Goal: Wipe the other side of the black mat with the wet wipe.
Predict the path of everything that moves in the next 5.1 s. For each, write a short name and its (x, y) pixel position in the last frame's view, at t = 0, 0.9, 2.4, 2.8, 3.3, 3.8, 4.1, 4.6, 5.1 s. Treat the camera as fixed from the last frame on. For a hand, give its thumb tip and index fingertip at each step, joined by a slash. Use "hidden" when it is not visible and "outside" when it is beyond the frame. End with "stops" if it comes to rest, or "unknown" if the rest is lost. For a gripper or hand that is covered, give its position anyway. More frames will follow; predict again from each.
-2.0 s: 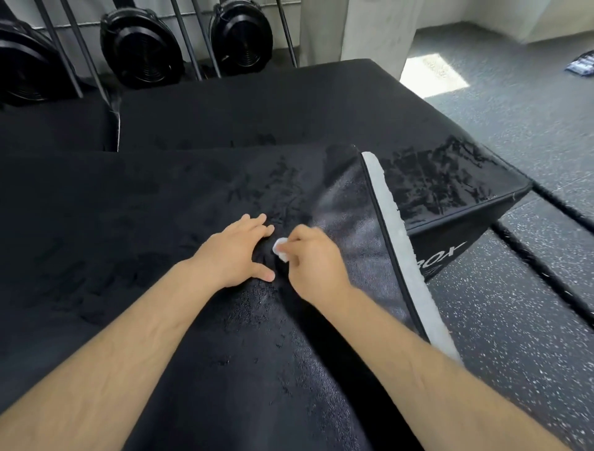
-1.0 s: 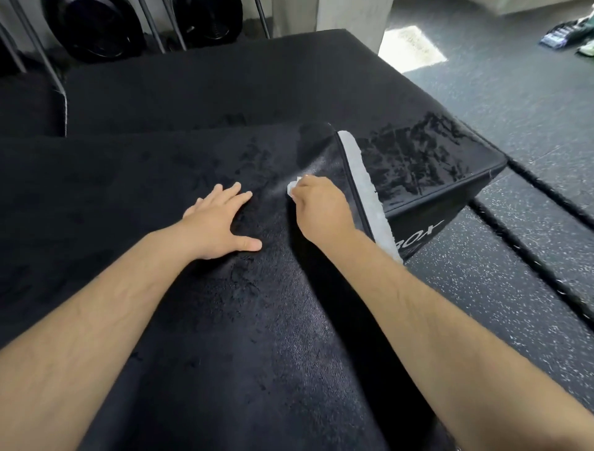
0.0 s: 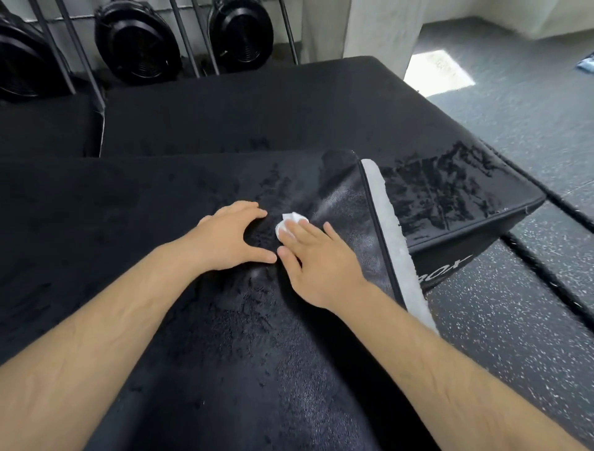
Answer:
white wet wipe: (290, 224) (299, 185) (288, 149) (264, 175) (259, 178) (262, 195) (285, 181) (255, 214) (276, 220)
left hand: (277, 259)/(266, 206) (283, 249)/(273, 186) (275, 229)/(257, 173) (274, 226)/(248, 172) (273, 226)/(242, 167) (262, 238)/(240, 194) (263, 238)/(242, 191) (242, 236)/(240, 193) (254, 271)/(234, 226)
right hand: (286, 249)/(283, 231) (281, 203)/(289, 195) (287, 157)/(281, 156) (269, 185)/(257, 182) (259, 192)/(248, 193) (263, 206)/(252, 201) (277, 196)/(273, 185) (245, 236)/(233, 224) (275, 234)/(264, 219)

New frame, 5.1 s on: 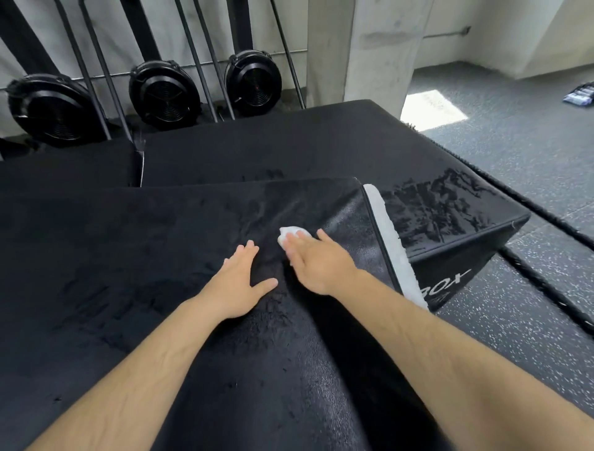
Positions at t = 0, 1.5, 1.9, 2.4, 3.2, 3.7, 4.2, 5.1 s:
white wet wipe: (292, 235) (291, 275) (279, 294) (268, 271) (280, 280) (285, 273) (276, 291) (285, 286)
left hand: (275, 278)/(257, 241) (275, 325)/(256, 272) (272, 325)/(255, 273) (266, 267)/(270, 274) (246, 243)/(249, 261) (261, 266)/(238, 247) (261, 273)/(254, 286) (272, 290)/(282, 277)
right hand: (292, 246)/(282, 235) (291, 290)/(281, 281) (283, 301)/(284, 301) (269, 277)/(270, 254) (300, 262)/(298, 261) (308, 255)/(302, 253) (299, 277)/(303, 281) (303, 281)/(299, 276)

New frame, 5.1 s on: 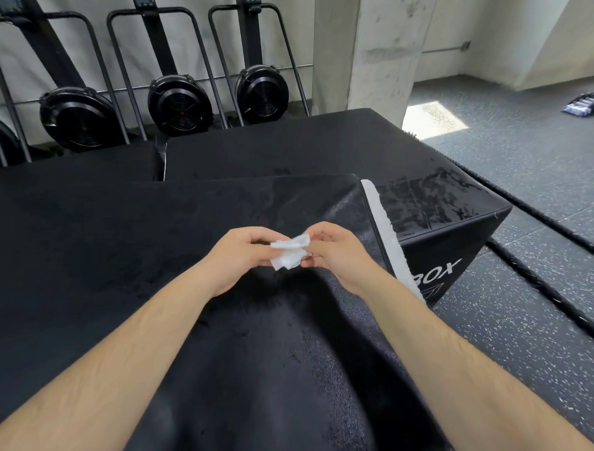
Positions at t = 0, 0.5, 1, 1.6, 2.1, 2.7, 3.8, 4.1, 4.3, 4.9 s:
white wet wipe: (291, 251) (300, 291) (288, 277) (283, 276) (287, 278) (277, 318) (280, 346) (274, 362) (293, 334) (289, 364)
left hand: (280, 253)/(289, 243) (290, 291)/(294, 291) (269, 276)/(271, 266) (266, 284)/(268, 267) (262, 310)/(268, 288) (259, 318)/(265, 294) (265, 342)/(269, 312) (261, 357)/(265, 326) (261, 370)/(267, 340) (260, 376)/(267, 346)
right hand: (306, 248)/(302, 243) (307, 296)/(300, 289) (303, 280)/(295, 280) (295, 273)/(288, 276) (302, 275)/(292, 275) (291, 318)/(280, 318) (293, 344)/(281, 344) (289, 360)/(276, 363) (308, 333)/(296, 333) (304, 360)/(291, 359)

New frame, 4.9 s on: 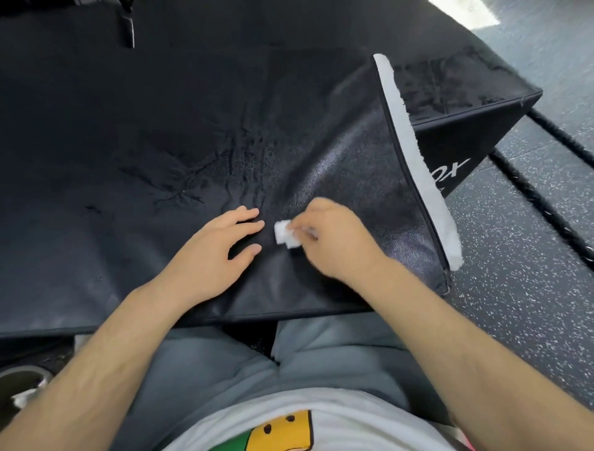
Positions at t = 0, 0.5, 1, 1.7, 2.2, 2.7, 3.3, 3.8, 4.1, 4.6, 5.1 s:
white wet wipe: (287, 233) (281, 264) (322, 295) (312, 313) (252, 314) (227, 304) (229, 266) (231, 245) (222, 248) (239, 206) (231, 202)
left hand: (257, 244)/(264, 219) (258, 272)/(268, 246) (258, 276)/(269, 246) (245, 272)/(257, 249) (218, 269)/(229, 252) (208, 257)/(223, 249) (205, 249)/(220, 237) (201, 238)/(211, 216) (205, 224)/(211, 204) (209, 223)/(208, 189) (208, 222)/(209, 192)
right hand: (303, 229)/(289, 229) (295, 262)/(280, 266) (340, 285)/(320, 289) (322, 302)/(308, 308) (261, 302)/(248, 309) (241, 289)/(223, 294) (235, 263)/(234, 263) (248, 245)/(248, 249) (237, 246)/(238, 253) (256, 202)/(244, 200) (246, 203)/(240, 208)

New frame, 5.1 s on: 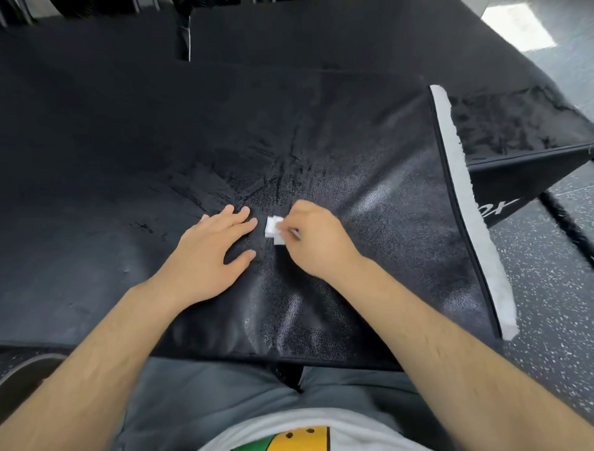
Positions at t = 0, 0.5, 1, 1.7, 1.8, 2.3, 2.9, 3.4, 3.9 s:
white wet wipe: (276, 230) (278, 235) (301, 190) (281, 185) (291, 173) (286, 184) (296, 178) (295, 164) (295, 162)
left hand: (253, 250)/(255, 217) (253, 248)/(255, 218) (271, 237)/(267, 175) (270, 235)/(264, 177) (270, 236)/(264, 177) (272, 234)/(265, 177) (278, 203)/(270, 173) (276, 196)/(269, 155) (277, 195)/(270, 156)
right hand: (290, 233)/(284, 237) (291, 238)/(281, 241) (321, 195)/(311, 197) (299, 190)/(289, 187) (309, 180)/(301, 179) (301, 185)/(294, 189) (314, 182)/(302, 181) (308, 165)/(300, 168) (309, 162)/(298, 164)

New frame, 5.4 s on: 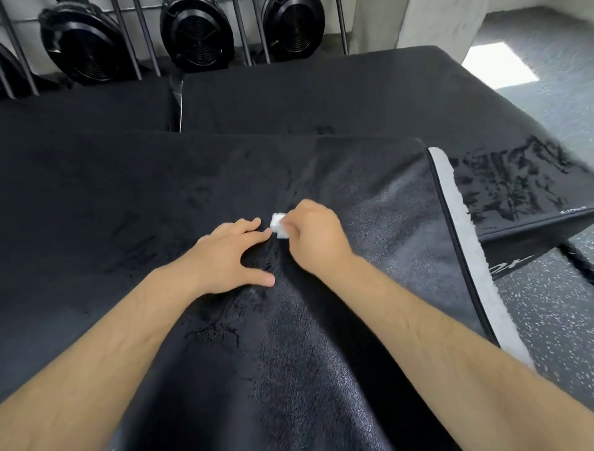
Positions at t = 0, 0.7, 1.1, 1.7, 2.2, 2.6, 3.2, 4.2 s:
white wet wipe: (279, 225) (300, 194) (297, 182) (294, 167) (298, 159) (294, 150) (297, 136) (270, 141)
left hand: (275, 280)/(272, 227) (273, 258)/(266, 199) (273, 259)/(269, 201) (272, 231)/(268, 177) (269, 236)/(269, 166) (266, 239)/(269, 171) (268, 238)/(269, 168) (270, 235)/(251, 169)
right hand: (300, 235)/(290, 238) (319, 199)/(314, 209) (313, 186)/(301, 186) (308, 164)/(298, 163) (314, 160)/(303, 159) (309, 152)/(301, 154) (312, 134)/(302, 137) (282, 136)/(273, 136)

